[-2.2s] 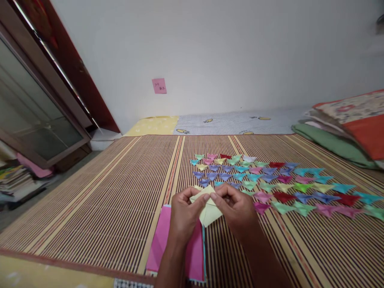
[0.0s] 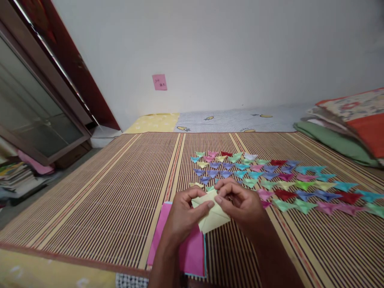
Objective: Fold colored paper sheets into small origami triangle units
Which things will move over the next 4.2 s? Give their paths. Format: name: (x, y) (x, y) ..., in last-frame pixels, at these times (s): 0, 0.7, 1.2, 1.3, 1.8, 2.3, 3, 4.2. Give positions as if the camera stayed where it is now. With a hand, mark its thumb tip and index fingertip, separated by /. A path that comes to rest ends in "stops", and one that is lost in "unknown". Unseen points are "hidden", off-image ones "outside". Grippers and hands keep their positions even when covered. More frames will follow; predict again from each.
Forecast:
pale yellow origami paper: (211, 212) (210, 210) (209, 210) (209, 210) (210, 209) (214, 208) (206, 205) (211, 207)
left hand: (214, 201)/(211, 206) (211, 197)/(208, 207) (213, 198)/(202, 204) (213, 197)/(202, 203) (215, 200)/(204, 190) (202, 193)/(203, 208) (208, 197)/(203, 206) (216, 198)/(210, 206)
right hand: (217, 197)/(221, 201) (214, 194)/(217, 202) (213, 194)/(217, 201) (214, 195)/(217, 201) (215, 193)/(219, 186) (219, 191)/(223, 186) (207, 204)/(211, 210) (218, 192)/(215, 200)

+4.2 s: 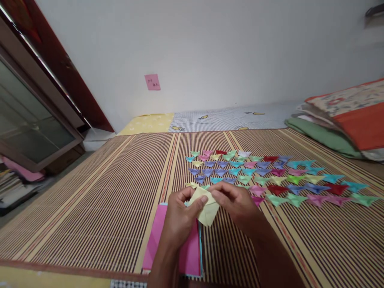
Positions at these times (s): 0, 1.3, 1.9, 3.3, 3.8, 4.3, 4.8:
pale yellow origami paper: (205, 206) (210, 214) (205, 202) (212, 208) (209, 202) (201, 176) (199, 179)
left hand: (209, 197)/(204, 206) (213, 205)/(207, 213) (206, 194)/(206, 194) (218, 203)/(210, 209) (196, 186)/(205, 201) (207, 186)/(202, 188) (200, 183)/(194, 186)
right hand: (211, 191)/(209, 199) (206, 196)/(206, 201) (208, 195)/(213, 205) (214, 189)/(218, 197) (218, 188)/(222, 194) (211, 185)/(214, 186) (208, 190)/(205, 182)

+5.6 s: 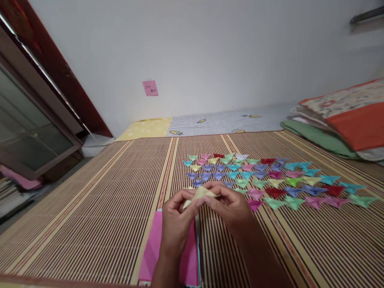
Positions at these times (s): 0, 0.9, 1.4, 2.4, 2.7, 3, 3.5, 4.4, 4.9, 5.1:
left hand: (203, 198)/(198, 204) (201, 195)/(200, 195) (196, 194)/(197, 197) (199, 194)/(199, 196) (200, 196)/(203, 200) (203, 198)/(203, 200) (202, 198)/(200, 202) (204, 197)/(197, 207) stops
right hand: (205, 197)/(205, 202) (206, 193)/(207, 200) (205, 194)/(205, 195) (206, 196)/(207, 201) (206, 195)/(209, 201) (207, 196)/(210, 194) (209, 193)/(210, 199) (209, 192)/(208, 198) stops

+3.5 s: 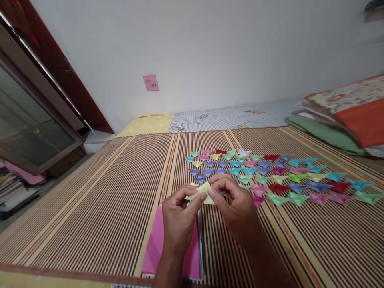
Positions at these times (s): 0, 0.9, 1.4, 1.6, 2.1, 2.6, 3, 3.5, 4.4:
pale yellow origami paper: (205, 193) (207, 193) (208, 193) (209, 193) (208, 194) (211, 191) (214, 190) (209, 197) (200, 191)
left hand: (205, 193)/(203, 198) (206, 192)/(199, 202) (207, 193)/(201, 202) (207, 193)/(201, 203) (208, 191)/(202, 202) (207, 190)/(194, 186) (208, 190)/(202, 191) (217, 203)/(214, 204) (205, 193)/(207, 189)
right hand: (211, 189)/(213, 195) (211, 187)/(210, 193) (214, 187)/(213, 194) (214, 187)/(214, 193) (215, 187)/(215, 195) (217, 185)/(217, 190) (218, 183)/(220, 188) (213, 188)/(215, 193) (207, 192)/(206, 193)

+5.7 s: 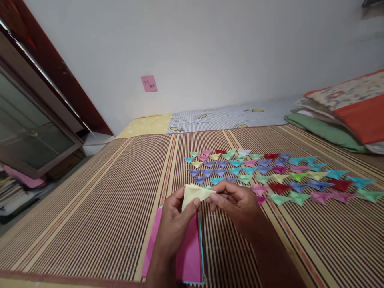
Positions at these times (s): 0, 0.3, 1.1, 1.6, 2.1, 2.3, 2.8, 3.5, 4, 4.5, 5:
pale yellow origami paper: (194, 194) (196, 196) (200, 201) (200, 202) (201, 204) (202, 206) (204, 209) (203, 209) (203, 210) (206, 213) (192, 200)
left hand: (201, 198)/(202, 199) (202, 197)/(202, 203) (207, 199)/(205, 212) (207, 201)/(205, 212) (208, 203)/(206, 214) (209, 203)/(207, 215) (204, 200)/(205, 216) (204, 200)/(202, 214) (205, 201)/(203, 216) (206, 205)/(205, 220) (195, 196)/(193, 208)
right hand: (210, 194)/(209, 198) (210, 194)/(211, 205) (208, 194)/(207, 200) (208, 198)/(210, 203) (208, 199)/(211, 205) (208, 200)/(212, 206) (207, 202)/(212, 208) (205, 201)/(209, 205) (204, 200)/(207, 205) (204, 201)/(207, 205) (200, 206)/(206, 213)

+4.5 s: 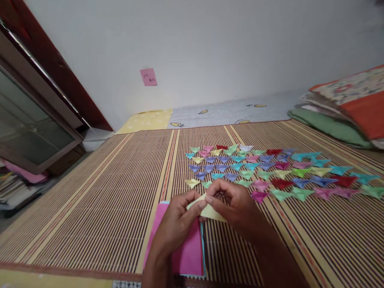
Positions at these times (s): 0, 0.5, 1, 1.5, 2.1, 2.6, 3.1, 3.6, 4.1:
pale yellow origami paper: (207, 208) (193, 195) (194, 194) (196, 191) (194, 191) (198, 191) (200, 198) (211, 195) (209, 191)
left hand: (208, 201)/(206, 215) (196, 191)/(194, 203) (196, 189)/(195, 202) (195, 188)/(197, 197) (193, 188)/(195, 195) (197, 188)/(197, 198) (205, 191)/(201, 206) (207, 195)/(205, 203) (205, 189)/(209, 193)
right hand: (206, 196)/(208, 200) (201, 201)/(207, 208) (197, 198)/(202, 206) (199, 195)/(205, 201) (206, 192)/(209, 200) (197, 197)/(203, 205) (206, 191)/(204, 193) (214, 182)/(216, 191) (214, 179)/(216, 186)

